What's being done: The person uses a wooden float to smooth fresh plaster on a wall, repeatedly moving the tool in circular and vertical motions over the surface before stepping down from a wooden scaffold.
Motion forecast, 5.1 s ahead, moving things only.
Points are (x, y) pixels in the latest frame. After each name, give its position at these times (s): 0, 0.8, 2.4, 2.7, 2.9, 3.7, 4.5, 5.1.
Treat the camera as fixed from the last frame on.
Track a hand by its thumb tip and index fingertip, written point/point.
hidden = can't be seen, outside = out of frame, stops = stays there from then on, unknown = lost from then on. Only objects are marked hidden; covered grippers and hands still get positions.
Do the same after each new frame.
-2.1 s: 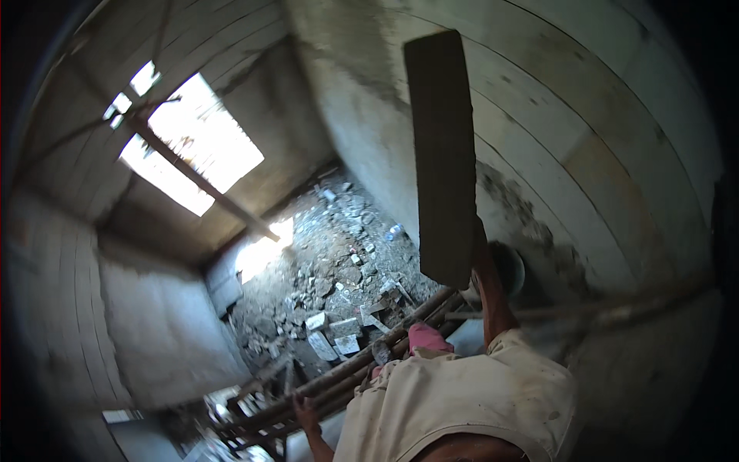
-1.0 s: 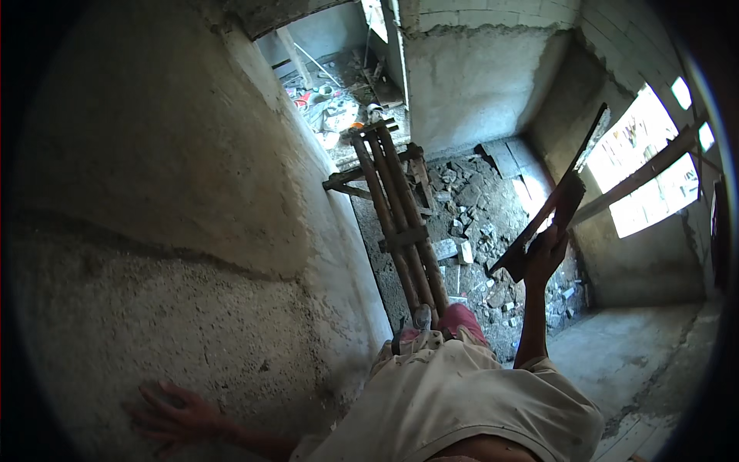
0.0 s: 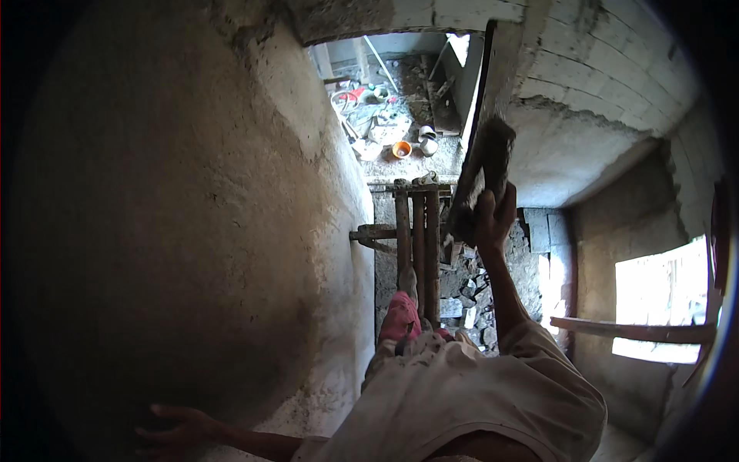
long wooden plastering float: (487, 144) (288, 48) (279, 144) (287, 120) (314, 114) (322, 131) (317, 131) (304, 136)
left hand: (153, 407)/(133, 430) (187, 291)/(159, 309) (255, 247)/(243, 249) (257, 246)/(246, 246) unknown
right hand: (487, 192)/(496, 179) (311, 77)/(319, 62) (303, 157)/(301, 141) (303, 132)/(304, 116) (318, 121)/(325, 106) (327, 132)/(333, 122) (320, 136)/(324, 125) (316, 148)/(318, 135)

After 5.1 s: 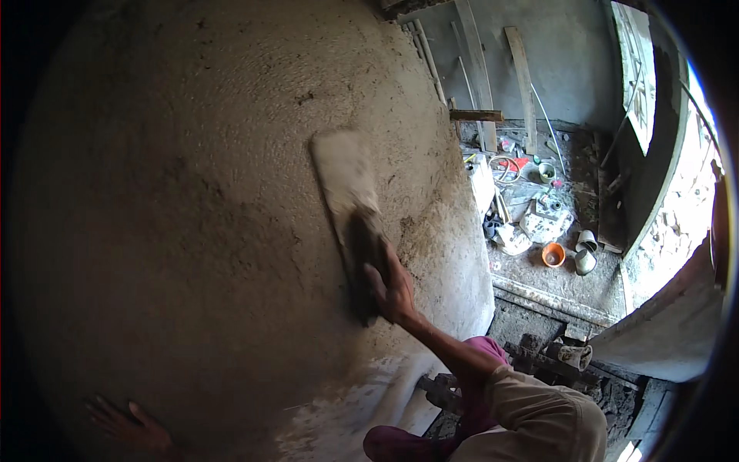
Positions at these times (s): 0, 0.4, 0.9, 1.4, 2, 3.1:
long wooden plastering float: (353, 222) (288, 41) (320, 229) (191, 112) (324, 22) (395, 103)
right hand: (373, 260)/(389, 229) (267, 7)/outside (356, 278)/(360, 246) (222, 134)/(231, 84) (318, 27)/outside (405, 117)/(421, 90)

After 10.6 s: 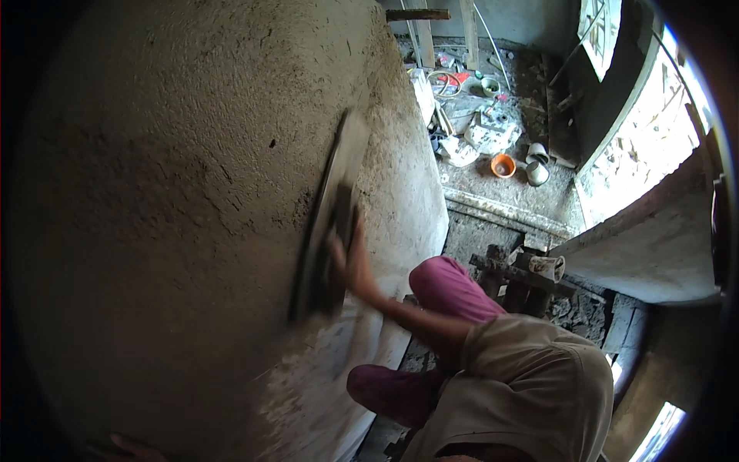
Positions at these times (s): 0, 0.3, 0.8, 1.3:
long wooden plastering float: (331, 217) (338, 189) (335, 206) (330, 231)
right hand: (334, 235)/(361, 204) (338, 212)/(363, 186) (340, 216)/(361, 190) (338, 227)/(363, 193)

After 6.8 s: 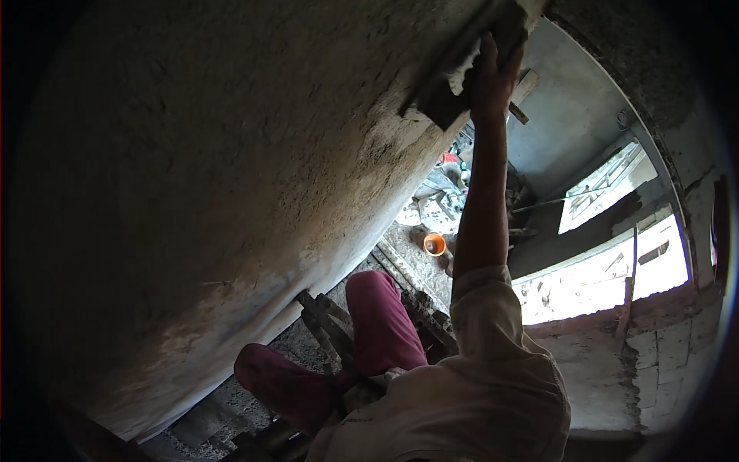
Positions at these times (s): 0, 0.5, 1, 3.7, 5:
long wooden plastering float: (473, 55) (373, 165) (305, 62) (376, 200) (401, 119)
right hand: (480, 45)/(508, 43) (378, 173)/(407, 158) (333, 170)/(359, 132) (388, 193)/(397, 195) (391, 157)/(415, 143)

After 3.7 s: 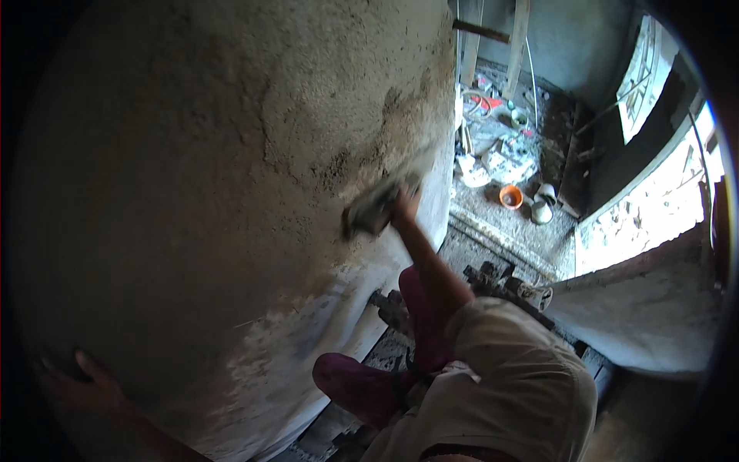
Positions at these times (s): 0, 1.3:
long wooden plastering float: (387, 199) (337, 130)
right hand: (393, 188)/(406, 183) (345, 171)/(367, 142)

